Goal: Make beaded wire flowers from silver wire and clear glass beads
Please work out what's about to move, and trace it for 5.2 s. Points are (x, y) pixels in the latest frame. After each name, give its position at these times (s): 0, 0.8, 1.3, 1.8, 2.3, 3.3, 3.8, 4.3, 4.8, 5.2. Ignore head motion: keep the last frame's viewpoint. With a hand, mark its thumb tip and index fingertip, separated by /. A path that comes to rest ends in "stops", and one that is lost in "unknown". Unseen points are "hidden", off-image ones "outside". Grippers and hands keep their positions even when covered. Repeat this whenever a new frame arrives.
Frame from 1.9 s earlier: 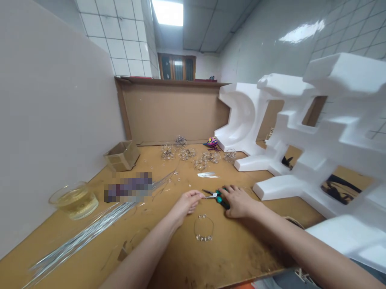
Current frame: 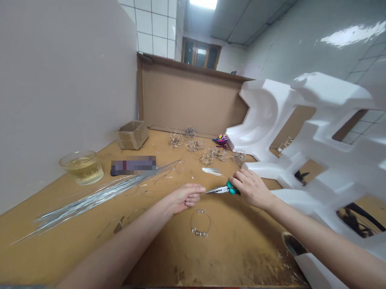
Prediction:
needle-nose pliers with teal and black handles: (230, 189) (237, 189) (239, 187) (240, 193) (228, 191) (229, 193) (235, 197) (232, 203) (241, 194) (241, 194)
left hand: (205, 190)/(195, 192) (207, 185)/(204, 187) (204, 190)/(201, 191) (205, 189)/(200, 192) (204, 190)/(200, 193) (206, 190)/(202, 193) (206, 186)/(203, 191) (207, 191)/(205, 195) (207, 196)/(204, 201) (207, 198)/(204, 205)
right hand: (234, 185)/(232, 183) (247, 195)/(241, 194) (247, 193)/(246, 191) (245, 192)/(242, 188) (233, 187)/(230, 183) (237, 194)/(235, 192) (240, 207)/(234, 200) (230, 207)/(230, 197) (211, 190)/(211, 199) (213, 195)/(212, 202)

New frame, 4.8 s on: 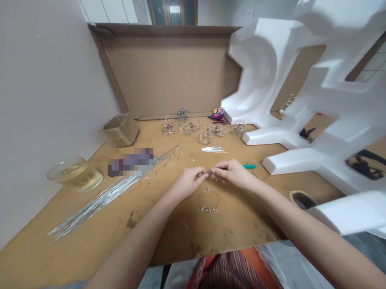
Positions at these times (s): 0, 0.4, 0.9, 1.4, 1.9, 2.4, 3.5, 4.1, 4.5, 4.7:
silver wire loop with clear beads: (209, 201) (209, 201) (210, 200) (211, 182) (211, 174) (212, 181) (213, 187) (212, 177) (210, 179) (211, 183)
short piece of silver wire: (213, 175) (213, 175) (216, 167) (214, 169) (215, 166) hidden hidden hidden hidden hidden
left hand: (209, 176)/(207, 181) (209, 177)/(208, 185) (209, 189)/(207, 189) (209, 177)/(210, 176) (207, 168)/(208, 173) (208, 173)/(208, 182) (210, 173)/(211, 178) (206, 168)/(207, 174) (204, 167)/(205, 173) (206, 169)/(208, 175)
right hand: (211, 170)/(213, 178) (214, 174)/(214, 180) (218, 166)/(218, 170) (215, 166)/(217, 172) (218, 162)/(219, 167) (222, 169)/(222, 173) (221, 162)/(220, 170) (218, 171)/(213, 156) (219, 166)/(214, 166) (214, 175)/(212, 177)

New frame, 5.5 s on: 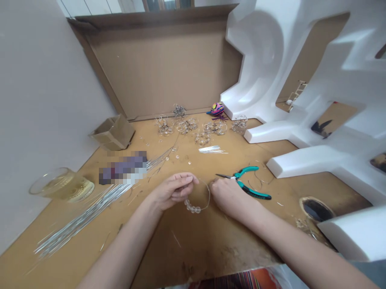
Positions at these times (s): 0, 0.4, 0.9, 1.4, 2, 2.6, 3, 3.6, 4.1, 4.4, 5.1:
silver wire loop with clear beads: (197, 197) (195, 204) (208, 200) (209, 198) (201, 189) (215, 189) (208, 194) (213, 196) (212, 190) (215, 191) (212, 189)
short piece of silver wire: hidden (207, 194) (211, 172) (214, 180) (214, 167) (216, 171) (215, 176) (212, 184) (210, 178) stops
left hand: (193, 178)/(197, 185) (194, 184)/(200, 191) (203, 197)/(206, 192) (206, 187)/(205, 184) (201, 178)/(203, 177) (211, 192)/(206, 193) (204, 183)/(205, 191) (207, 190)/(211, 195) (208, 186)/(212, 191) (214, 193)/(217, 197) (210, 189)/(206, 186)
right hand: (218, 193)/(217, 197) (217, 193)/(216, 195) (216, 173)/(213, 173) (215, 172)/(217, 173) (218, 166)/(220, 167) (216, 168)/(217, 170) (214, 178)/(214, 181) (215, 180)/(214, 182) (212, 175)/(215, 172) (212, 177)/(216, 182) (213, 179)/(214, 180)

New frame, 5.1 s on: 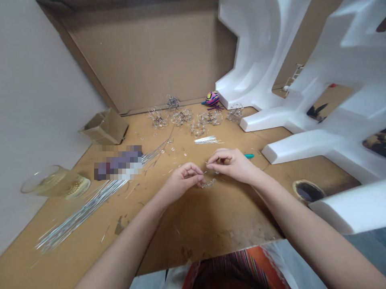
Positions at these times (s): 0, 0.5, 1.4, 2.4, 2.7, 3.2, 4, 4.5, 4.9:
silver wire loop with clear beads: (207, 178) (207, 182) (208, 183) (200, 180) (201, 177) (201, 177) (200, 170) (202, 173) (202, 178)
short piece of silver wire: (206, 168) (209, 162) (206, 167) (204, 166) (206, 166) (206, 166) (204, 153) (203, 155) (199, 164)
left hand: (205, 178)/(201, 175) (202, 177)/(200, 178) (202, 176)/(205, 180) (196, 167)/(199, 173) (194, 163)/(197, 169) (195, 165)/(196, 170) (191, 163)/(196, 165) (189, 160)/(197, 166) (199, 168)/(199, 169)
right hand: (208, 168)/(208, 169) (212, 160)/(209, 159) (209, 163)/(207, 165) (208, 169)/(210, 170) (208, 166)/(210, 167) (210, 163)/(211, 164) (208, 162)/(207, 159) (207, 161)/(208, 162) (204, 170)/(208, 172)

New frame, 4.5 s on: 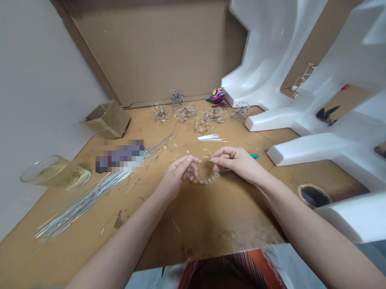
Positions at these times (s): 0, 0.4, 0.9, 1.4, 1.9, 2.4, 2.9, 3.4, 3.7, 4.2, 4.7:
needle-nose pliers with teal and black handles: (252, 157) (252, 157) (252, 157) (252, 157) (252, 157) (252, 157) (252, 157) (252, 157) (236, 170) (244, 163) (237, 183)
silver wire loop with clear beads: (206, 172) (205, 177) (205, 177) (202, 173) (205, 177) (204, 179) (205, 179) (199, 176) (200, 183) (198, 183) (196, 184)
short piece of silver wire: (207, 153) (204, 162) (203, 164) (203, 164) (204, 168) (204, 170) (203, 170) (197, 166) (198, 168) (198, 170) (199, 172)
left hand: (193, 158)/(201, 163) (203, 166)/(202, 167) (202, 165)/(201, 164) (193, 158)/(201, 163) (198, 163)/(202, 171) (201, 165)/(202, 172) (199, 161)/(198, 173) (194, 158)/(193, 167) (195, 161)/(193, 166) (194, 161)/(190, 170) (197, 161)/(193, 172)
right hand: (211, 160)/(213, 160) (208, 168)/(212, 171) (211, 169)/(207, 167) (210, 170)/(207, 168) (208, 172)/(207, 172) (211, 179)/(208, 179) (210, 179)/(206, 179) (222, 162)/(219, 155) (244, 183)/(235, 159) (254, 175)/(245, 167) (258, 193)/(248, 189)

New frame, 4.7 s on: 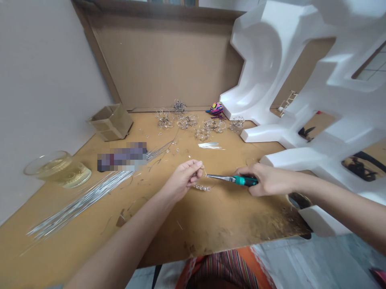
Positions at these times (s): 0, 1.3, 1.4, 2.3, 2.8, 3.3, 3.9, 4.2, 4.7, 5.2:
needle-nose pliers with teal and black handles: (239, 181) (241, 179) (244, 174) (232, 154) (237, 154) (235, 158) (239, 154) (240, 153) (236, 160) (226, 168)
silver wire loop with clear beads: (202, 182) (204, 181) (206, 183) (211, 170) (211, 174) (209, 178) (214, 178) (216, 177) (198, 166) (198, 167)
left hand: (204, 162)/(200, 172) (202, 162)/(200, 169) (202, 163)/(199, 171) (207, 167)/(210, 160) (207, 167)/(209, 172) (207, 169)/(212, 175) (215, 176)/(215, 185) (215, 174)/(221, 179) (200, 161)/(205, 163) (200, 166)/(206, 167)
right hand: (254, 191)/(246, 188) (253, 192)/(246, 190) (255, 188)/(247, 185) (221, 161)/(223, 157) (221, 164)/(222, 160) (219, 167)/(221, 163) (222, 166)/(224, 162) (225, 163)/(226, 160) (230, 170)/(229, 169) (232, 178)/(222, 171)

